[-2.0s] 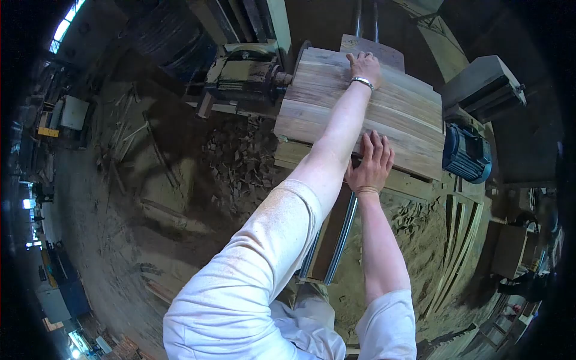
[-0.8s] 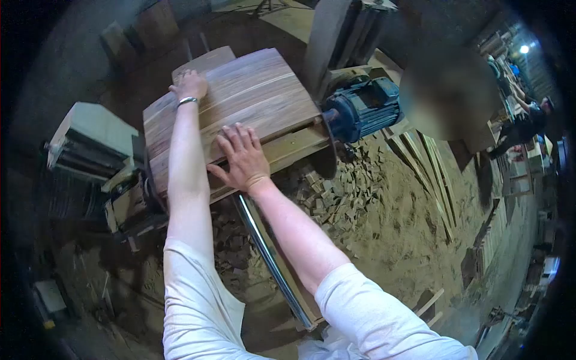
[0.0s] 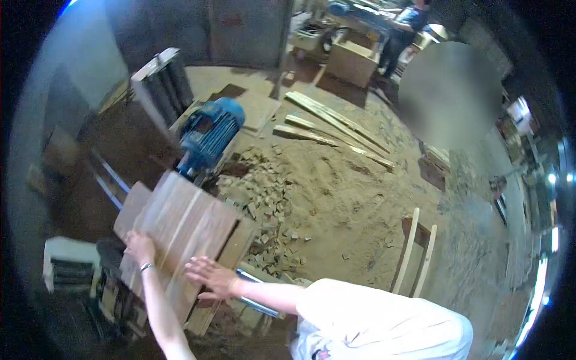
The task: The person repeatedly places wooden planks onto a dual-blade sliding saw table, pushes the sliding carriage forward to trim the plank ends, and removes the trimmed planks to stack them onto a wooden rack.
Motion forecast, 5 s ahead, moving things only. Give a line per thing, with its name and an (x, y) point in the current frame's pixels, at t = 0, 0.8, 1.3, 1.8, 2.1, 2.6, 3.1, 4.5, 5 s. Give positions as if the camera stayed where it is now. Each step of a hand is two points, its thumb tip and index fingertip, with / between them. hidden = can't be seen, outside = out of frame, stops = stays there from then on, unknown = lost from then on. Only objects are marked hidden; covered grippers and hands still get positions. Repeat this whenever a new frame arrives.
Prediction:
wooden sliding saw carriage: (198, 256) (250, 289) (255, 286) (255, 286) (255, 286) (255, 286) hidden hidden hidden
bundle of light wooden planks: (157, 227) (220, 289) (216, 283) (223, 284) (224, 284) (337, 288) (460, 280) (410, 301) (416, 303)
bundle of wooden planks: (195, 252) (265, 314) (271, 314) (285, 325) (384, 342) (444, 327) (440, 345) (430, 324) (432, 326)
left hand: (143, 231)/(137, 231) (228, 292)/(207, 282) (223, 288)/(201, 279) (238, 300)/(201, 276) (225, 307)/(201, 275) (331, 300)/(318, 282) (464, 283)/(455, 271) (413, 302)/(408, 296) (430, 321)/(431, 314)
right hand: (200, 294)/(188, 268) (246, 241)/(261, 222) (297, 313)/(248, 302) (308, 325)/(259, 307) (382, 353)/(359, 315) (431, 337)/(432, 326) (435, 343)/(427, 355) (415, 331)/(417, 345) (415, 342)/(415, 352)

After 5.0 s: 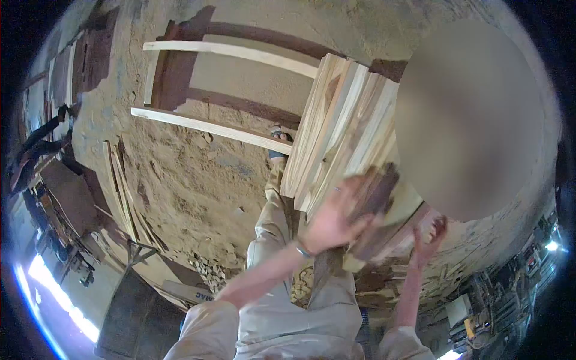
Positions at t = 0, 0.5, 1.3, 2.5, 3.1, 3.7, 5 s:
bundle of light wooden planks: (315, 126) (315, 126) (315, 126) (315, 126) (329, 134) (322, 136) (322, 136)
bundle of wooden planks: (392, 225) (401, 219) (407, 217) (385, 236) (394, 194) (399, 160) (383, 131)
pale wooden plank: hidden hidden hidden hidden hidden (362, 150) (334, 161)
left hand: (370, 219)/(356, 175) (382, 208)/(375, 182) (385, 223)/(378, 186) (326, 170)/(301, 141) (334, 163)/(300, 131) (365, 209)/(342, 187) (337, 238)/(313, 159)
right hand: (412, 225)/(444, 216) (393, 200)/(430, 210) (405, 201)/(420, 200) (366, 224)/(396, 201) unknown

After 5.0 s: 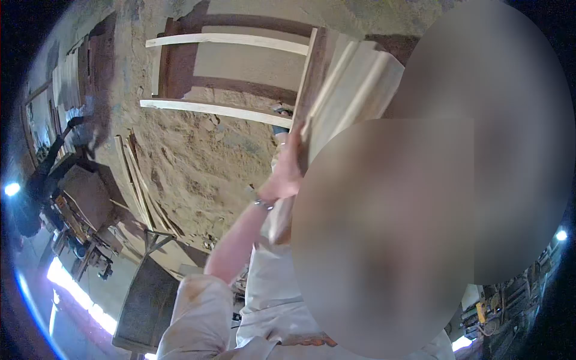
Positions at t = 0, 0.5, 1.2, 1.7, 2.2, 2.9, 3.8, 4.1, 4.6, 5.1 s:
pale wooden plank: (320, 121) (269, 85) (301, 98) (301, 98) hidden hidden hidden hidden hidden hidden
tan wooden planks: hidden hidden (390, 125) (407, 164) (251, 131) (288, 88) (278, 83) (279, 86) (254, 97) (314, 93)
left hand: (326, 191)/(301, 121) (263, 109)/(256, 77) (331, 135)/(324, 115) (389, 207)/(388, 162) (230, 191)/(242, 158) (278, 106)/(273, 88) (272, 98)/(249, 84) (279, 93)/(275, 78) (247, 127)/(251, 109) (314, 131)/(272, 91)
right hand: (393, 166)/(437, 173) (414, 173)/(430, 182) (382, 167)/(429, 180) (399, 220)/(405, 182) (310, 212)/(348, 149) (430, 153)/(449, 165) (309, 110)/(349, 97) (311, 110)/(349, 99) (312, 111)/(350, 99) (319, 113)/(348, 100)

